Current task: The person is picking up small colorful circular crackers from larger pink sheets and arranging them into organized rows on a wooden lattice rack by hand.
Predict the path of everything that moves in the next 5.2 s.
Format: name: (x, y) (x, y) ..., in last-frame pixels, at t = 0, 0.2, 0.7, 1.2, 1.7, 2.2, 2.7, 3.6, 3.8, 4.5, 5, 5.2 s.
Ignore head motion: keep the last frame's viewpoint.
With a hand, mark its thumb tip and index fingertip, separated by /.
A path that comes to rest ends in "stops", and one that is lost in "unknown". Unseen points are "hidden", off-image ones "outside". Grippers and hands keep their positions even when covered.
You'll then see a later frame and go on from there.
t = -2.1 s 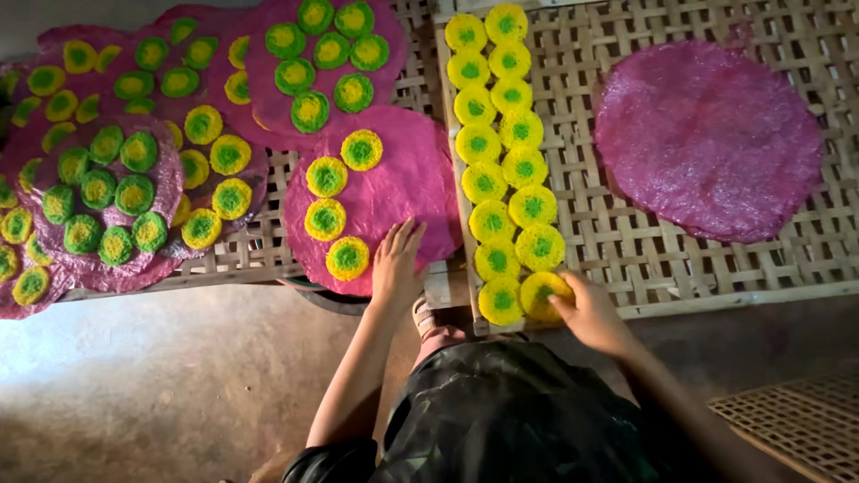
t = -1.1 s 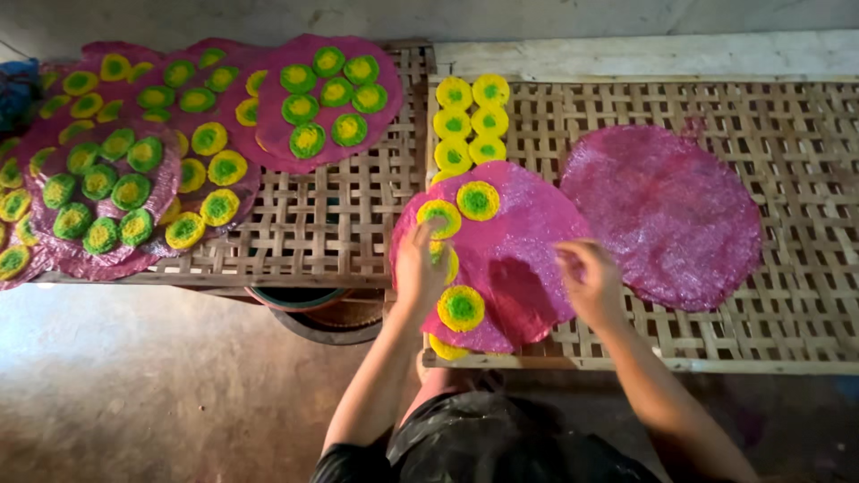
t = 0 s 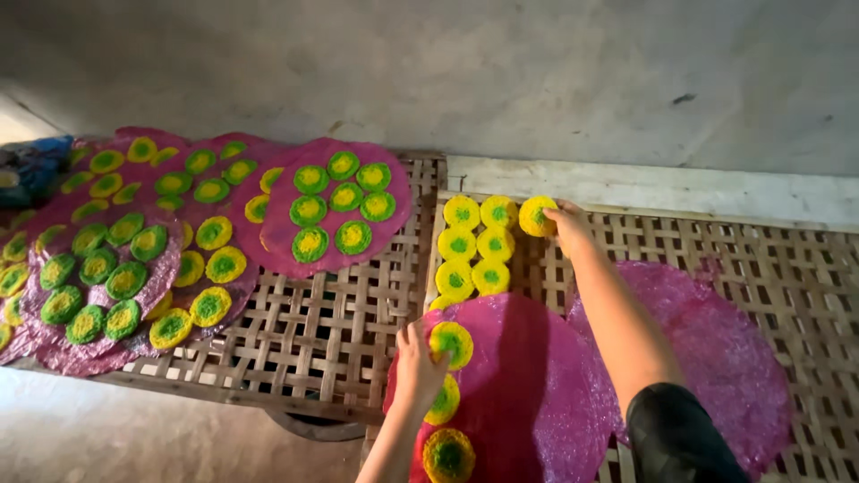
round pink sheet: (503, 392) (513, 387) (505, 387) (505, 390) (496, 384) (509, 379) (503, 382) (519, 373) (511, 369) (508, 377) (486, 390) (478, 397)
yellow cracker with green center: (451, 345) (452, 345) (465, 336) (563, 261) (561, 214) (568, 217) stops
yellow cracker with green center: (440, 398) (441, 395) (454, 393) (439, 393) (427, 389) (499, 371) (534, 239) (531, 247) stops
yellow cracker with green center: (448, 456) (450, 453) (453, 446) (447, 450) (439, 447) (448, 438) (456, 430) (516, 412) (543, 400) (567, 241) (565, 250) (565, 250)
round pink sheet: (698, 369) (698, 369) (698, 369) (698, 369) (698, 369) (698, 369) (698, 369) (698, 369) (698, 369) (698, 369) (698, 369) (668, 369)
left hand: (448, 354)/(423, 324) (444, 354)/(426, 344) (465, 337)/(452, 318) (445, 351)/(417, 321) (402, 388)/(395, 378) (454, 361)/(459, 343) (412, 376)/(405, 363) (479, 407)/(486, 395) (459, 402)/(465, 383) (428, 400)/(433, 382) (407, 401)/(414, 402) (400, 404)/(405, 401)
right hand: (544, 210)/(545, 203) (536, 212)/(544, 200) (536, 225)/(546, 202) (570, 259)/(570, 265) (566, 209)/(575, 197) (494, 362)/(497, 349) (542, 237)/(540, 231) (508, 416)/(505, 402) (545, 387)/(546, 374) (568, 238)/(579, 223) (555, 289)/(593, 268) (561, 294)/(575, 297)

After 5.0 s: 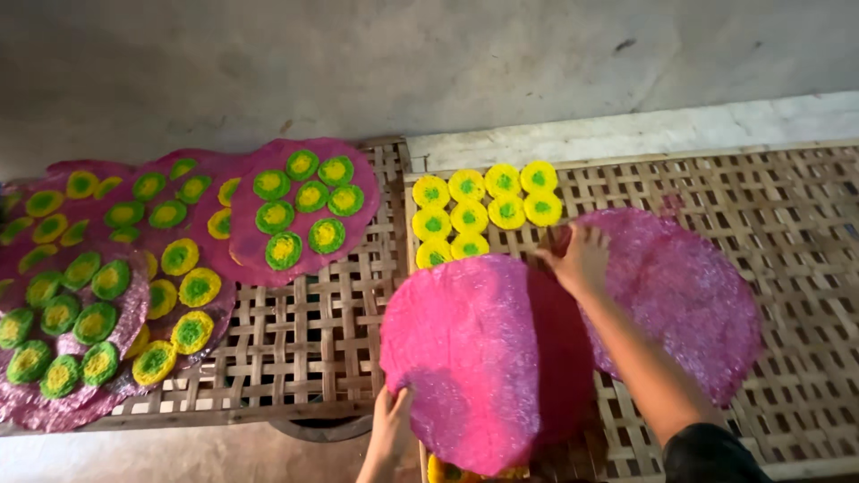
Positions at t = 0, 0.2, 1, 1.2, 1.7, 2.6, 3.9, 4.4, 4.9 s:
round pink sheet: (486, 362) (479, 371) (416, 395) (449, 400) (510, 403) outside outside hidden hidden
round pink sheet: (664, 302) (657, 316) (491, 361) (477, 381) (582, 432) outside outside hidden hidden
round pink sheet: hidden hidden (661, 345) (661, 345) (670, 333) outside outside hidden hidden
left hand: (411, 387)/(417, 386) (404, 391)/(408, 387) (387, 390)/(407, 379) (401, 413)/(406, 394) (474, 401)/(468, 382) outside (764, 392)/(744, 375) (749, 446)/(745, 420) outside
right hand: (539, 253)/(572, 227) (546, 258)/(559, 258) (451, 417)/(450, 406) (482, 456)/(478, 421) (718, 338)/(741, 330) outside outside outside (728, 371)/(742, 342)

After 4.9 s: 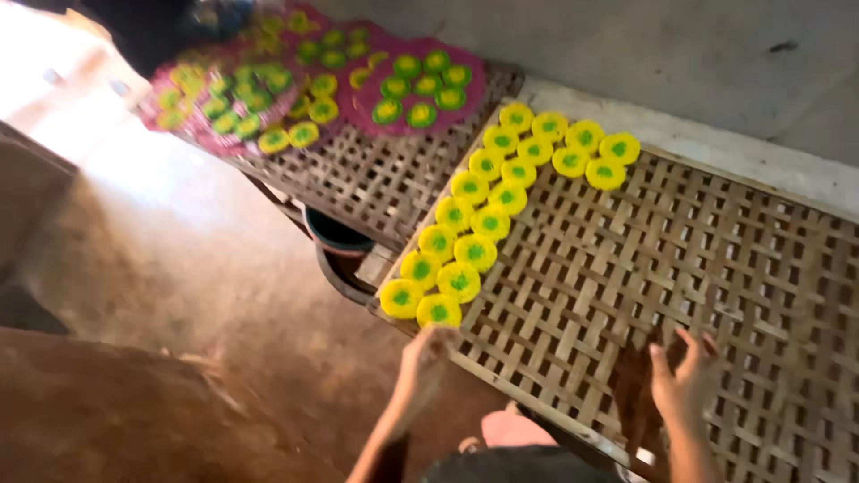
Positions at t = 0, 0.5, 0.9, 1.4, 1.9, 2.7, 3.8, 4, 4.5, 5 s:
pink sheet with green crackers: (423, 87) (423, 87) (423, 87) (424, 57) (399, 144) (378, 150) hidden hidden hidden hidden
pink sheet with yellow crackers: hidden hidden hidden hidden (364, 23) (381, 41) (391, 135) (394, 139) (418, 171) (705, 358)
yellow cracker with green center: hidden hidden (358, 47) (358, 47) (358, 47) (355, 46) (356, 116) (357, 120) (384, 116) (599, 295)
yellow cracker with green center: hidden hidden (368, 25) (368, 25) (368, 25) (370, 27) (383, 108) (384, 112) (425, 112) (674, 292)
yellow cracker with green center: hidden hidden hidden hidden (366, 6) (381, 17) (391, 88) (393, 94) (413, 112) (703, 276)
yellow cracker with green center: hidden hidden hidden hidden outside (399, 3) (410, 70) (413, 75) (437, 101) (743, 262)
yellow cracker with green center: hidden hidden hidden hidden (363, 31) (384, 52) (400, 139) (403, 143) (426, 166) (713, 365)
yellow cracker with green center: hidden hidden hidden hidden (343, 47) (361, 68) (372, 156) (373, 161) (392, 177) (667, 384)
yellow cracker with green center: hidden hidden hidden hidden (364, 51) (383, 74) (397, 169) (399, 173) (425, 200) (717, 424)
yellow cracker with green center: hidden hidden hidden hidden (384, 41) (406, 61) (429, 150) (431, 155) (468, 181) (769, 404)
left hand: (444, 343)/(454, 334) (335, 193)/(338, 182) (300, 186)/(306, 183) (286, 155)/(291, 151) (320, 98)/(322, 89) (347, 31)/(348, 25) (340, 103)/(339, 75) (338, 102)/(345, 83) (361, 72)/(381, 52) (549, 270)/(568, 256)
right hand: (653, 350)/(683, 334) (457, 187)/(461, 175) (393, 101)/(394, 90) (379, 88)/(378, 85) (368, 143)/(372, 134) (420, 68)/(429, 71) (421, 143)/(444, 134) (426, 138)/(441, 150) (465, 163)/(474, 164) (772, 404)/(815, 413)

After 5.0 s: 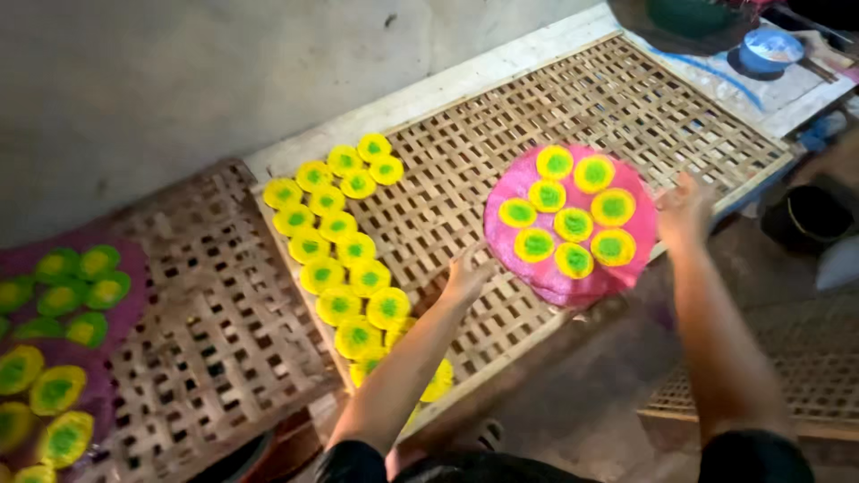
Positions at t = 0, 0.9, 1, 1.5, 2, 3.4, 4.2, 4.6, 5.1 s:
yellow cracker with green center: (534, 246) (481, 233) (452, 238) (380, 179) (378, 163) stops
yellow cracker with green center: (517, 212) (517, 212) (517, 212) (517, 212) (517, 212) (406, 175) (407, 152) stops
yellow cracker with green center: (546, 196) (546, 196) (546, 196) (546, 196) (546, 196) (546, 196) (526, 173) (538, 183) (461, 207)
left hand: (493, 270)/(482, 248) (454, 248)/(475, 252) (436, 250)/(451, 248) (392, 242)/(386, 229) (411, 236)/(406, 228) (397, 177)/(390, 169) (474, 203)/(474, 196) (486, 223)/(487, 219) (448, 216)/(452, 222)
right hand: (662, 193)/(679, 175) (502, 257)/(492, 238) (472, 262)/(466, 242) (387, 184)/(384, 177) (419, 167)/(421, 148) (415, 171)/(415, 163) (535, 181)/(534, 171) (542, 189)/(548, 182) (479, 231)/(468, 219)

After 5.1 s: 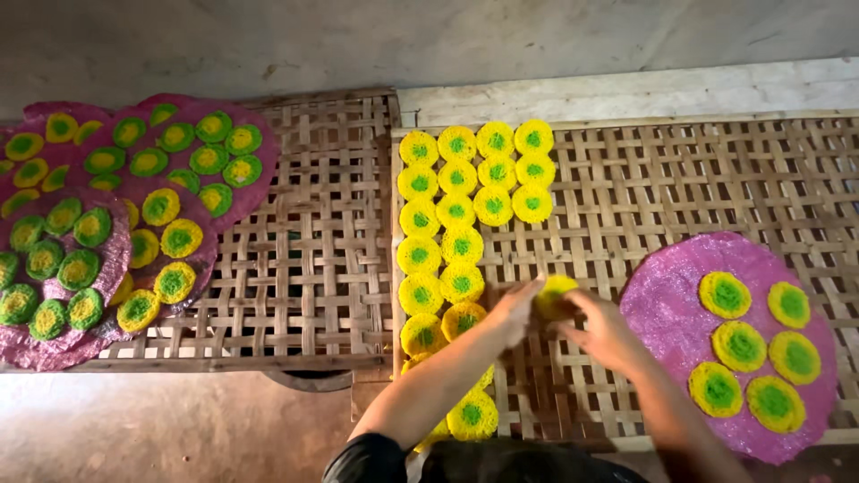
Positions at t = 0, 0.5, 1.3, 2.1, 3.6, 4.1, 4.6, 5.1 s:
yellow cracker with green center: (556, 295) (492, 247) (503, 238) stops
yellow cracker with green center: (725, 294) (725, 294) (717, 289) (534, 252) (547, 234) stops
yellow cracker with green center: (738, 346) (738, 346) (738, 346) (738, 346) (555, 302) (505, 281) (517, 276) (517, 276)
yellow cracker with green center: (715, 389) (715, 389) (715, 389) (715, 389) (715, 389) (715, 389) (709, 370) (642, 340)
left hand: (541, 283)/(543, 285) (479, 249)/(478, 234) (557, 294)/(566, 276) (522, 257)/(521, 247) (535, 294)/(539, 290) (488, 282)/(486, 261) (521, 283)/(527, 256) (535, 322)/(551, 325)
right hand: (562, 326)/(558, 303) (507, 248)/(515, 238) (720, 288)/(738, 292) (541, 250)/(538, 252) (560, 332)/(563, 311) (519, 279)/(526, 261) (712, 366)/(728, 348) (644, 349)/(652, 340)

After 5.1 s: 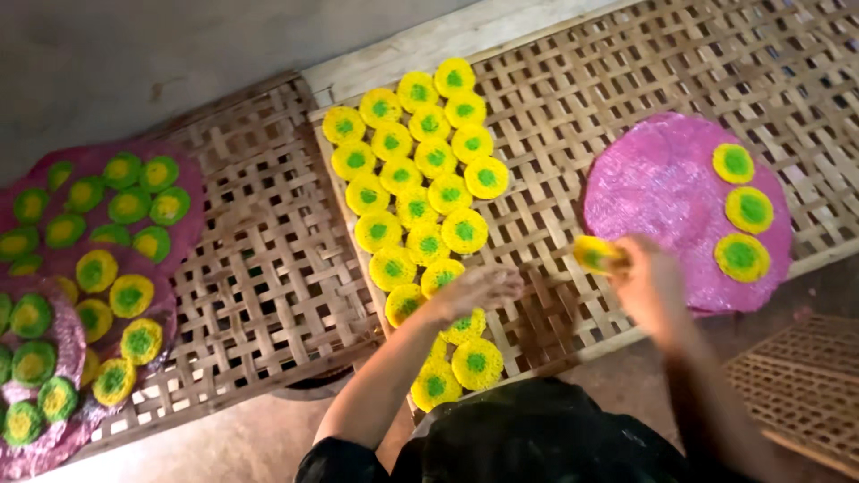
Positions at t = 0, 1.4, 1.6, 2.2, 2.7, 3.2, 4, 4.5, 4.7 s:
yellow cracker with green center: (597, 255) (500, 271) stops
yellow cracker with green center: (741, 256) (734, 254) (752, 247) outside (513, 313) stops
yellow cracker with green center: (749, 209) (749, 209) (749, 209) (749, 209) (749, 209) (778, 207) (821, 220) (524, 358) (528, 355)
left hand: (498, 269)/(516, 267) (530, 289)/(530, 260) (525, 286)/(522, 261) (463, 298)/(453, 275) (475, 299)/(469, 277) (584, 315)/(591, 285) (605, 283)/(612, 261) (475, 286)/(473, 268) (503, 296)/(500, 277)
right hand: (605, 261)/(610, 250) (715, 259)/(736, 255) (749, 256)/(761, 256) (818, 246)/(808, 236) (518, 309)/(513, 288) (733, 209)/(767, 195) (841, 219)/(839, 210) (528, 353)/(524, 332) (546, 343)/(548, 316)

